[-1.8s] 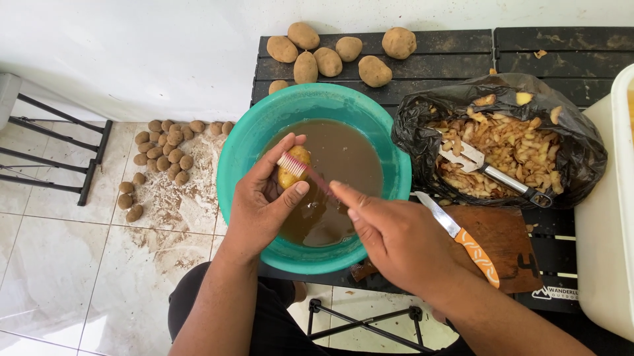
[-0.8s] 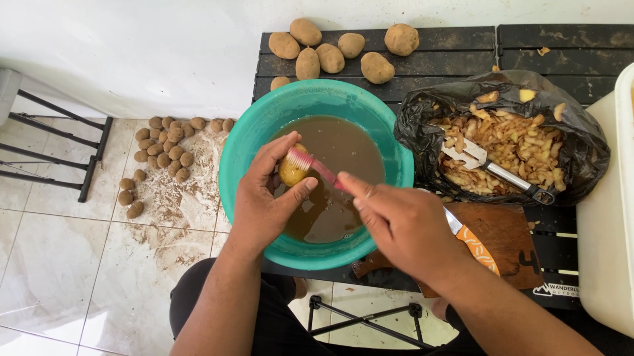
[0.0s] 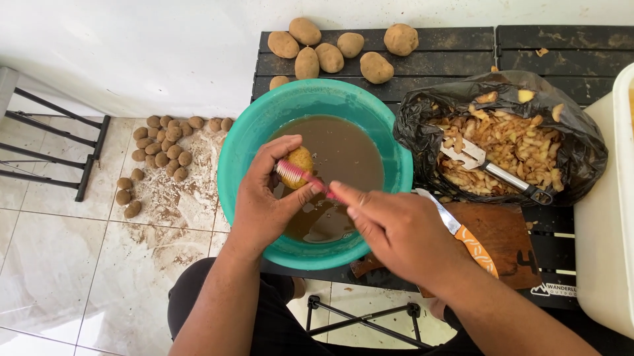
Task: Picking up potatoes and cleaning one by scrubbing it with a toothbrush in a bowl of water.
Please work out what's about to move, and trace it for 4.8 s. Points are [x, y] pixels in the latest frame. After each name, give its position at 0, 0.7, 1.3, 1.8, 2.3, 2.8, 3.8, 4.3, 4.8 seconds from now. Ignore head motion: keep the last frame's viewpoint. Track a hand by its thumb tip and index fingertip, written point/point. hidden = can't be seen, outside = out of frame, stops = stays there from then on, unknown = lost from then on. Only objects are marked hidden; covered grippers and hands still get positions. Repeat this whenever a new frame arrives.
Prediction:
wet yellow potato: [296, 166] [277, 161] [289, 154] [297, 157] [300, 160] [302, 164] stops
pink toothbrush: [320, 186] [346, 222] [342, 232] [336, 176] [335, 171] [338, 169] [334, 170] [346, 163] [344, 164]
left hand: [320, 183]/[300, 141] [255, 152]/[280, 139] [303, 166]/[280, 133] [310, 175]/[277, 126] [316, 182]/[280, 123] [316, 185]/[284, 123] [320, 185]/[303, 134] [320, 187]/[295, 129] [320, 188]/[294, 126]
right hand: [357, 208]/[338, 183] [360, 232]/[371, 246] [357, 239]/[367, 244] [373, 192]/[349, 173] [370, 194]/[345, 173] [372, 192]/[348, 172] [370, 191]/[344, 169] [374, 187]/[352, 167] [375, 188]/[353, 168]

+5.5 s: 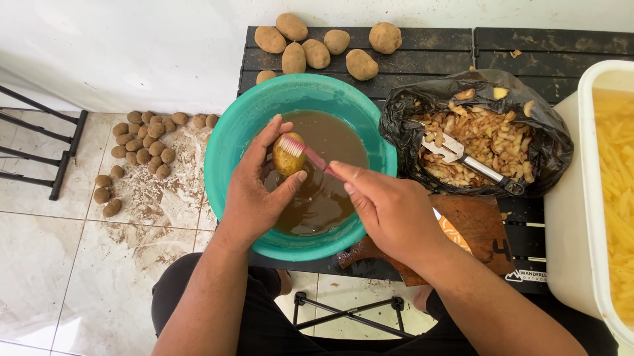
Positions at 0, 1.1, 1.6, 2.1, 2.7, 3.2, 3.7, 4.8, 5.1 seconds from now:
pink toothbrush: [321, 164] [342, 139] [316, 165] [325, 163] [332, 209] [330, 156] [326, 159] [319, 165] [320, 163]
left hand: [305, 175]/[278, 117] [302, 173]/[276, 117] [303, 174]/[274, 117] [311, 183]/[283, 130] [304, 170]/[270, 123] [303, 176]/[281, 122] [293, 169]/[278, 120] [290, 165]/[280, 122] [295, 167]/[280, 122]
right hand: [358, 180]/[335, 162] [373, 161]/[349, 146] [353, 181]/[327, 160] [354, 179]/[334, 160] [351, 215]/[347, 219] [367, 175]/[340, 161] [362, 177]/[338, 161] [361, 173]/[332, 159] [356, 178]/[330, 161]

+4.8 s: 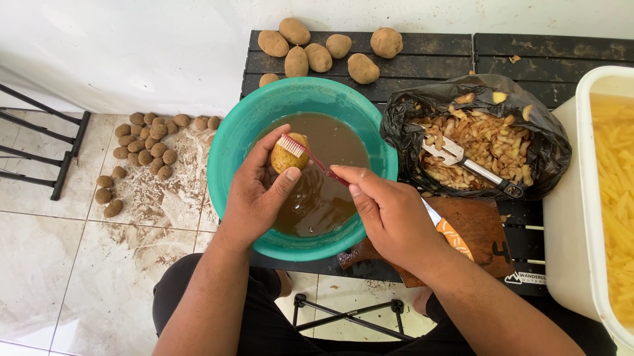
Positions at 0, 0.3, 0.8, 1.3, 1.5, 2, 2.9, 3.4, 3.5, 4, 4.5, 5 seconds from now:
pink toothbrush: [321, 166] [322, 165] [324, 165] [330, 160] [323, 166] [325, 163] [320, 172] [326, 164] [317, 176] [318, 174] [328, 162] [332, 159]
left hand: [292, 167]/[282, 124] [297, 168]/[283, 124] [299, 169]/[285, 125] [300, 170]/[285, 126] [300, 169]/[284, 125] [301, 170]/[285, 126] [301, 170]/[284, 125] [302, 170]/[285, 124] [302, 169]/[285, 124] [301, 167]/[282, 128] [300, 168]/[278, 126] [305, 175]/[280, 124]
right hand: [362, 175]/[334, 161] [357, 180]/[332, 163] [361, 181]/[333, 166] [360, 176]/[335, 159] [356, 181]/[331, 165] [360, 179]/[332, 162] [355, 184]/[328, 166] [357, 180]/[330, 163] [352, 187]/[325, 169] [353, 190]/[327, 172] [358, 180]/[334, 163] [361, 174]/[338, 159]

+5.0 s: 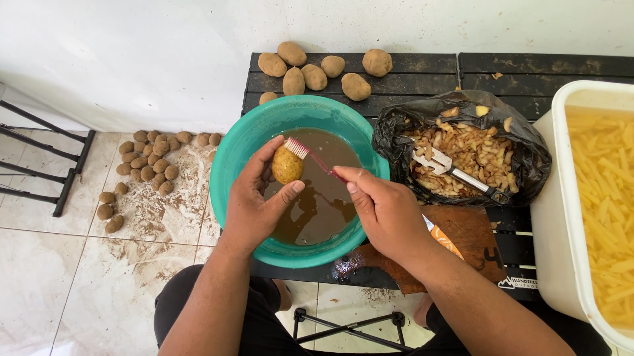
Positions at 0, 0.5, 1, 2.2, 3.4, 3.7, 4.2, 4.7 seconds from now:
pink toothbrush: [327, 169] [329, 166] [320, 177] [337, 205] [315, 189] [319, 181] [316, 185] [324, 178]
right hand: [354, 183]/[333, 169] [356, 181]/[332, 166] [349, 193]/[326, 176] [356, 219]/[349, 215] [341, 197]/[322, 183] [346, 193]/[326, 178] [341, 195]/[323, 181] [346, 192]/[328, 176]

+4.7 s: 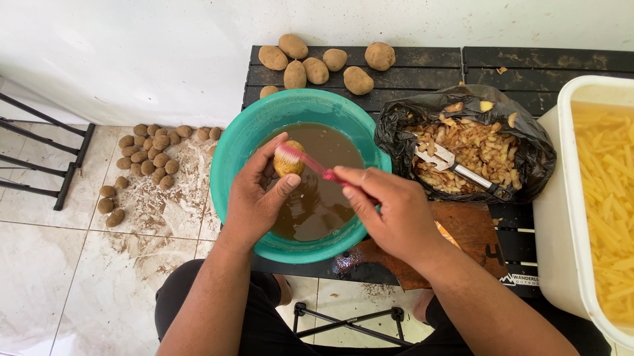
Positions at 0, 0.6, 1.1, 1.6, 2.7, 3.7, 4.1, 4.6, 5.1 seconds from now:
left hand: [298, 175]/[283, 133] [297, 174]/[282, 133] [295, 173]/[281, 132] [293, 172]/[279, 132] [288, 169]/[279, 135] [290, 170]/[278, 134] [290, 170]/[278, 134] [303, 178]/[281, 130] [309, 182]/[289, 138]

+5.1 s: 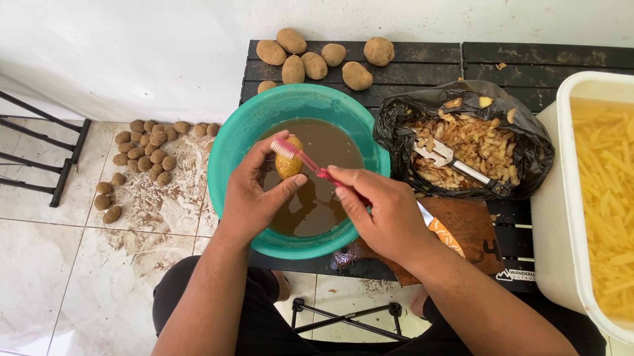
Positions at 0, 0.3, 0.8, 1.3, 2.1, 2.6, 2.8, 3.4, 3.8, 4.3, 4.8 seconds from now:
wet yellow potato: [288, 157] [283, 155] [286, 157] [281, 154] [282, 154] [284, 155] [285, 156] [286, 160] [278, 154] [275, 154] [282, 156]
pink toothbrush: [319, 171] [318, 175] [330, 164] [326, 166] [317, 176] [330, 161] [327, 164] [326, 167] [328, 163] [326, 163] [318, 173]
left hand: [308, 178]/[287, 133] [300, 172]/[281, 129] [304, 175]/[279, 133] [302, 170]/[277, 131] [303, 169]/[275, 134] [300, 172]/[276, 136] [300, 174]/[278, 134] [304, 177]/[278, 133] [298, 170]/[272, 133] [291, 170]/[267, 136] [305, 176]/[272, 131]

